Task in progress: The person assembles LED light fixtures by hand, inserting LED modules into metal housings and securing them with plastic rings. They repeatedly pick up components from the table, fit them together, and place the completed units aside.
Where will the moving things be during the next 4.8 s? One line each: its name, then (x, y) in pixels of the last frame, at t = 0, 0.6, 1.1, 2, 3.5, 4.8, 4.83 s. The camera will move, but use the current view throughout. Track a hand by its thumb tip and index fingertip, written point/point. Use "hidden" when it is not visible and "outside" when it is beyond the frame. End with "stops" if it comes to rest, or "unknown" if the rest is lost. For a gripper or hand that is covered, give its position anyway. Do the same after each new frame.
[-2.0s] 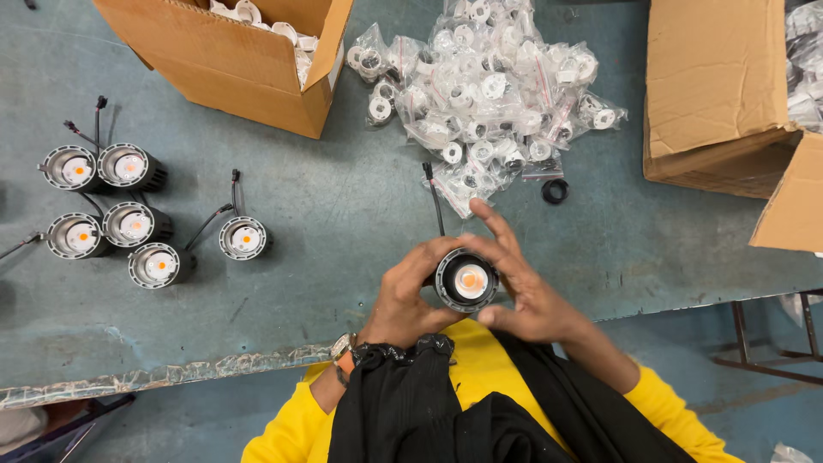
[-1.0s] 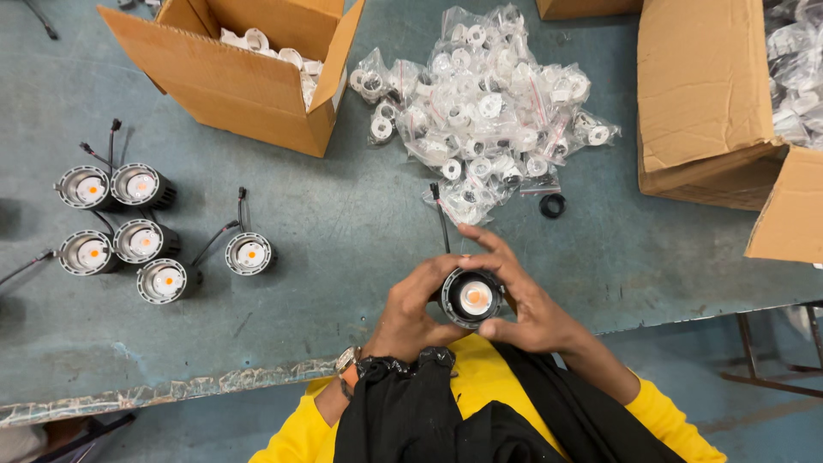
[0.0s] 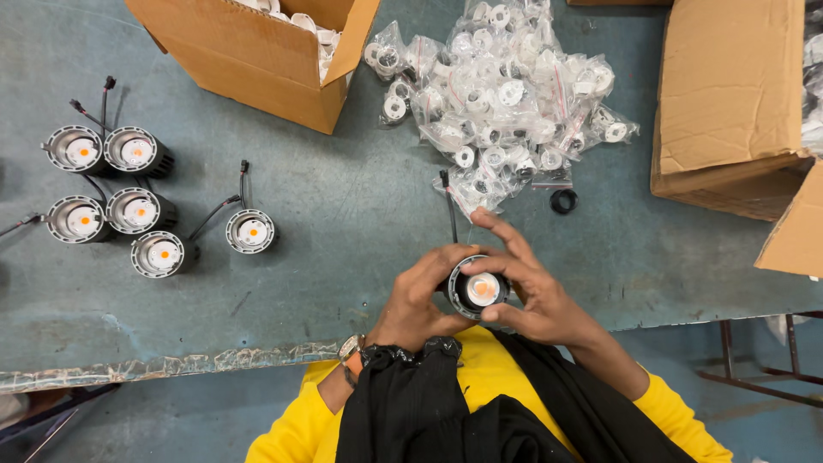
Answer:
black LED light housing with ring and cable: (478, 287) (477, 290) (479, 292) (481, 294) (458, 284) (460, 301) (461, 304)
left hand: (479, 313)/(475, 248) (476, 318)/(474, 251) (477, 317)/(475, 252) (479, 320)/(476, 255) (453, 312)/(454, 248) (462, 330)/(461, 272) (463, 333)/(463, 276)
right hand: (479, 321)/(462, 273) (477, 327)/(469, 265) (471, 325)/(459, 275) (485, 329)/(467, 263) (481, 315)/(468, 271) (472, 320)/(473, 285) (475, 322)/(475, 286)

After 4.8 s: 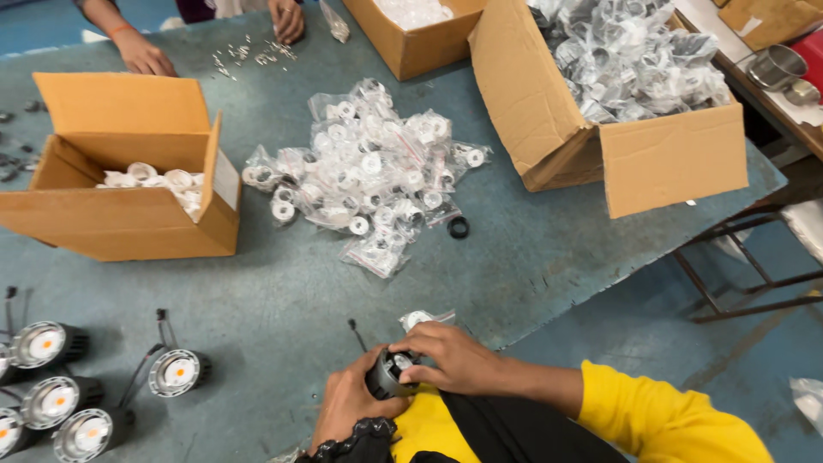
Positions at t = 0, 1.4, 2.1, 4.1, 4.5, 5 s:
black LED light housing with ring and cable: (392, 373) (409, 394) (417, 392) hidden hidden hidden
left hand: (405, 399)/(389, 346) (420, 433)/(409, 377) (430, 433)/(414, 374) unknown
right hand: (408, 384)/(397, 351) (429, 395)/(420, 357) (438, 401)/(426, 359) unknown

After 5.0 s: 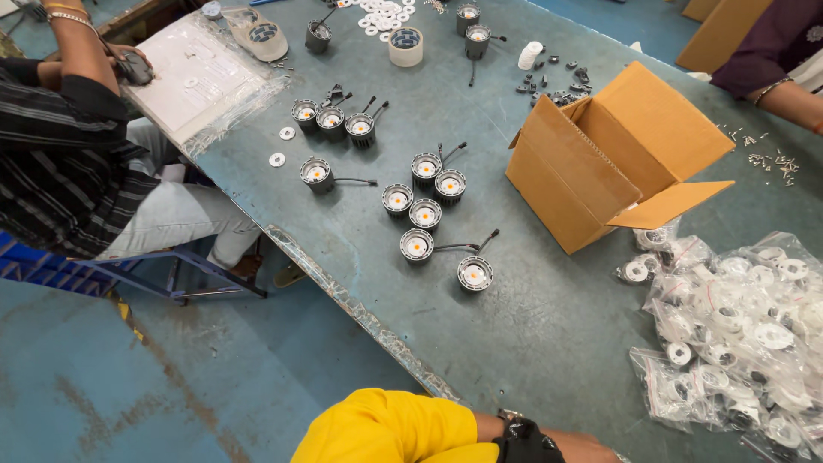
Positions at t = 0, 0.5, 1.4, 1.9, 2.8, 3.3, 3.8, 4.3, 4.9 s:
black LED light housing with ring and cable: hidden hidden (630, 374) (641, 364) (602, 356) (584, 374) (566, 372) (545, 344) (553, 345)
small zip bag with white round part: (649, 462) (649, 462) (649, 462) (649, 462) (649, 462) (637, 450) outside (649, 444) hidden

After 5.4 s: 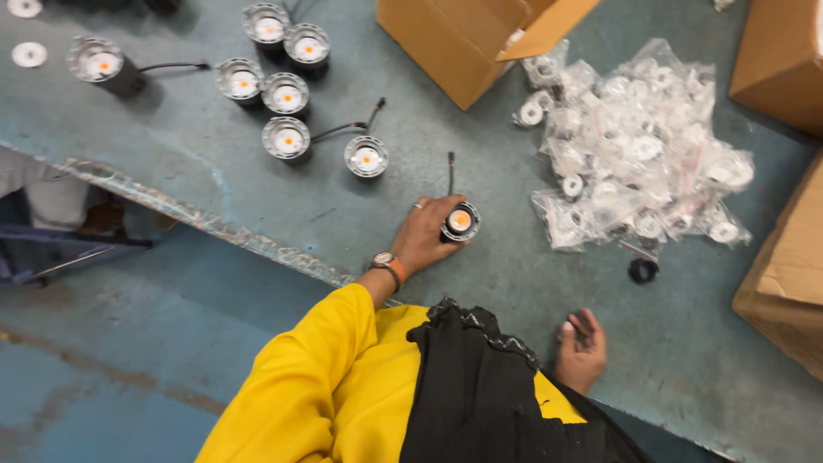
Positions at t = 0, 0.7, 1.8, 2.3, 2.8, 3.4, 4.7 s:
black LED light housing with ring and cable: (459, 221) (455, 216) (420, 224) (427, 222) (436, 218) stops
clear plastic wrapper bag: hidden hidden hidden hidden outside (817, 381) (719, 386)
large dark grey ring: hidden hidden hidden hidden outside outside (718, 385)
left hand: (463, 241)/(461, 196) (455, 237)/(459, 193) (453, 231)/(443, 193) unknown
right hand: (568, 323)/(586, 309) (589, 314)/(590, 303) (584, 317)/(580, 305) outside outside outside (731, 405)/(729, 408)

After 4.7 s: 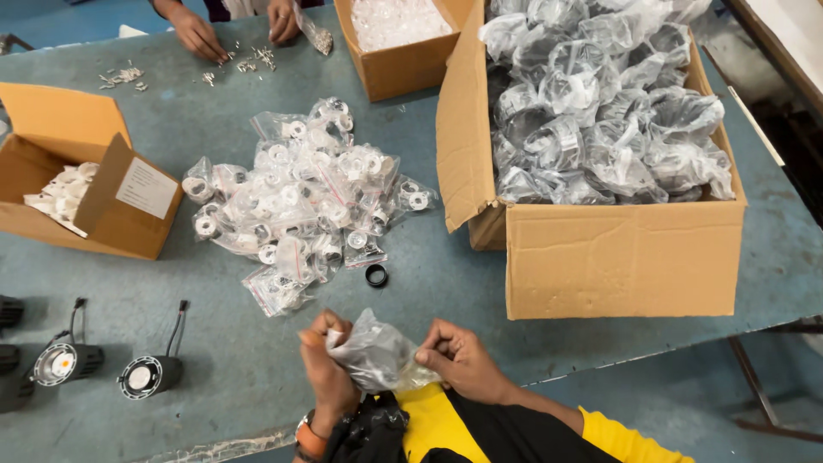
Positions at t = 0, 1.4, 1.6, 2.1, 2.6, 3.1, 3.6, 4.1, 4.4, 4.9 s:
clear plastic wrapper bag: (379, 356) (406, 353) (398, 354) (407, 344) (396, 350) (376, 333) (377, 333) (385, 333) stops
large dark grey ring: (377, 356) (403, 344) (396, 344) (407, 344) (393, 352) (380, 341) (375, 343) (383, 342) (391, 336) (386, 341)
left hand: (313, 321)/(340, 338) (363, 317)/(384, 330) (352, 316)/(377, 329) (392, 349)/(391, 309) (370, 347)/(395, 314) (353, 337)/(371, 326) (345, 331)/(362, 317) (356, 328)/(372, 321) (363, 343)/(364, 318) (388, 359)/(368, 322)
right hand: (418, 358)/(428, 359) (429, 344)/(406, 315) (430, 359)/(409, 312) (440, 337)/(435, 330) (428, 343)/(409, 301) (417, 356)/(408, 318) (402, 372)/(394, 347) (395, 368)/(397, 343) (404, 362)/(402, 329) (419, 339)/(428, 292)

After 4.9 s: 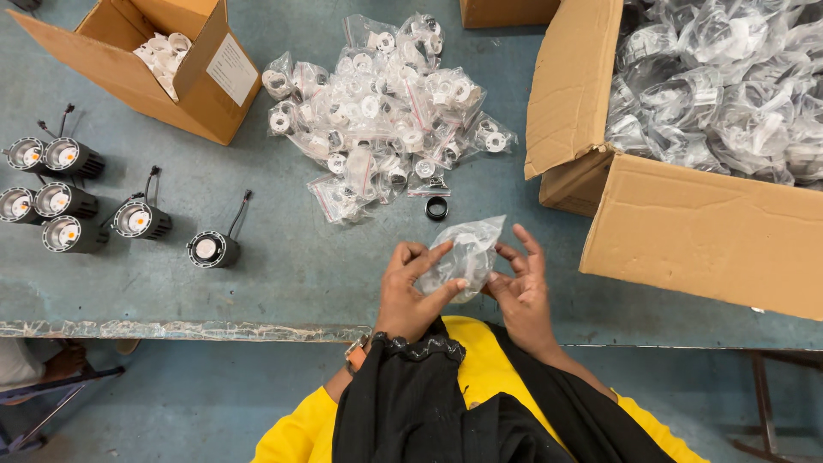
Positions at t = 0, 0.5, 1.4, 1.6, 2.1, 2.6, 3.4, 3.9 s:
clear plastic wrapper bag: (463, 260) (471, 269) (458, 267) (459, 274) (446, 276) (451, 273) (480, 286) (482, 283)
large dark grey ring: (459, 269) (471, 278) (463, 276) (462, 276) (449, 283) (455, 274) (502, 269) (528, 261)
left hand: (461, 285)/(447, 246) (450, 279)/(450, 256) (452, 279)/(451, 272) (439, 271)/(435, 271) (443, 278)/(433, 282) (427, 266)/(431, 259) (461, 299)/(425, 305) (454, 281)/(454, 256)
right hand: (491, 276)/(510, 232) (490, 267)/(488, 258) (473, 294)/(482, 277) (486, 285)/(492, 281) (459, 308)/(462, 293) (469, 301)/(461, 301) (540, 274)/(527, 279) (561, 265)/(552, 273)

